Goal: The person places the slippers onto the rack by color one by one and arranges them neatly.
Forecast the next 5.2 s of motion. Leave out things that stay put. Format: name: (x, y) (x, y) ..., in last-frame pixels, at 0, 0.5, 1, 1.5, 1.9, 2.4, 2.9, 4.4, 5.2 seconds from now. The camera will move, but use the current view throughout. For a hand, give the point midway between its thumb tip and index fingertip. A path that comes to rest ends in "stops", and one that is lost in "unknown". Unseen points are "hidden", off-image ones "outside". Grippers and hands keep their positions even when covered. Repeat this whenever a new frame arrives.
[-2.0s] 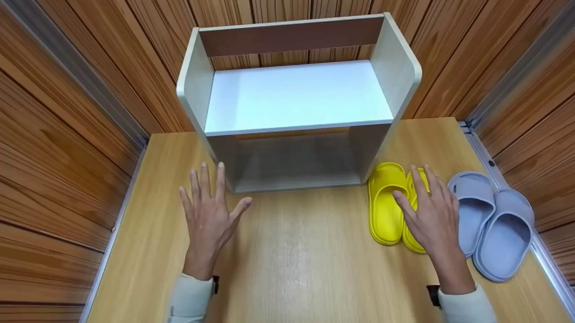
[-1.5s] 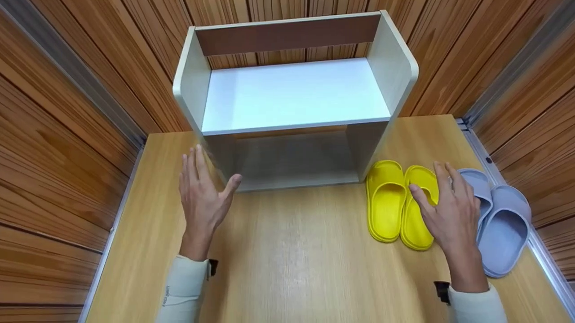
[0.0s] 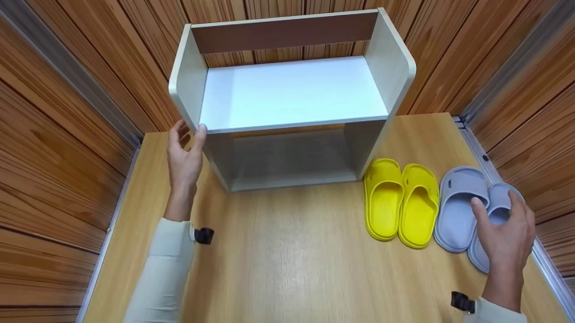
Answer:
lavender slipper (right foot): (501, 215) (501, 215) (501, 215) (501, 215) (501, 215) (501, 215) hidden (508, 212) (491, 192)
right hand: (501, 198) (521, 213) (527, 224) (523, 232) (518, 242) (509, 247) unknown

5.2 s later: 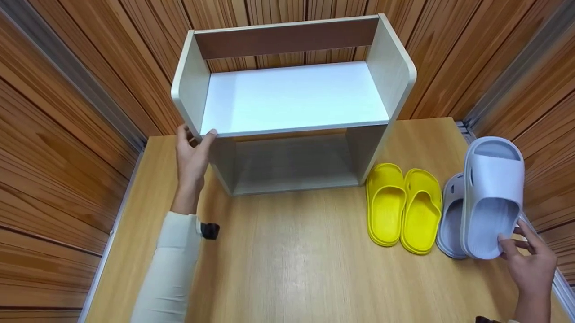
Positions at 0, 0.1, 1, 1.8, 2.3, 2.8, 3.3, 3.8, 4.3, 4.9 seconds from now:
lavender slipper (right foot): (493, 197) (489, 195) (456, 179) (406, 175) (391, 165) (379, 153) (363, 138) (348, 124) (343, 110) (337, 101)
right hand: (515, 229) (514, 226) (486, 208) (445, 201) (431, 189) (419, 175) (404, 159) (387, 146) (377, 132) (370, 120)

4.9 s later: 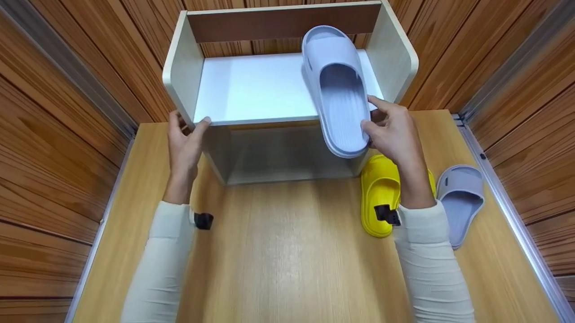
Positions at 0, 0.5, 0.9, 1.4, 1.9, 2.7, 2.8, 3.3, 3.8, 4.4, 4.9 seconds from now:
right hand: (369, 111) (364, 107) (365, 103) (364, 99) (364, 99) (379, 105) (385, 108) (414, 125) (463, 146) (484, 184) (470, 202)

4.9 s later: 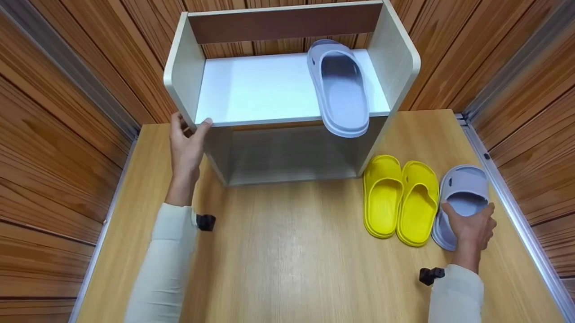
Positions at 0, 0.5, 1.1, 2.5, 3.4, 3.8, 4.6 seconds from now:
lavender slipper (left foot): (461, 205) (461, 205) (463, 203) (476, 196) (483, 171) (478, 158) hidden
right hand: (476, 203) (473, 203) (473, 203) (483, 200) (486, 187) (492, 182) (479, 177)

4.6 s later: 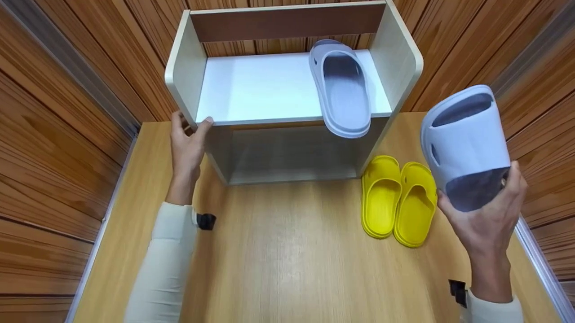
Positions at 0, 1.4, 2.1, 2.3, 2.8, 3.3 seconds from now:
lavender slipper (left foot): (467, 154) (384, 141) (336, 122) (325, 114) (307, 97) (302, 82)
right hand: (480, 179) (406, 168) (360, 151) (347, 143) (325, 113) (314, 82)

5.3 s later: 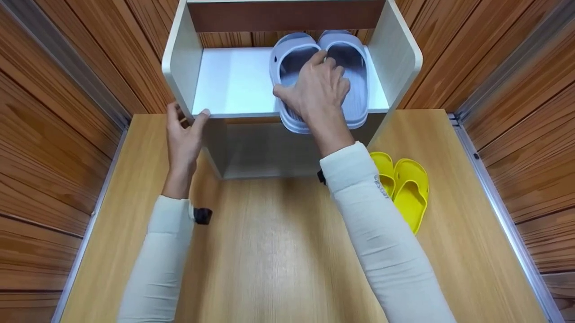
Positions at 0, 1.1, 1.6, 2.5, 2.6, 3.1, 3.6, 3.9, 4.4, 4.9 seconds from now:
right hand: (305, 68) (300, 65) (306, 70) (364, 97) (377, 101) (428, 136) (444, 180) (435, 197) (421, 217) (416, 226)

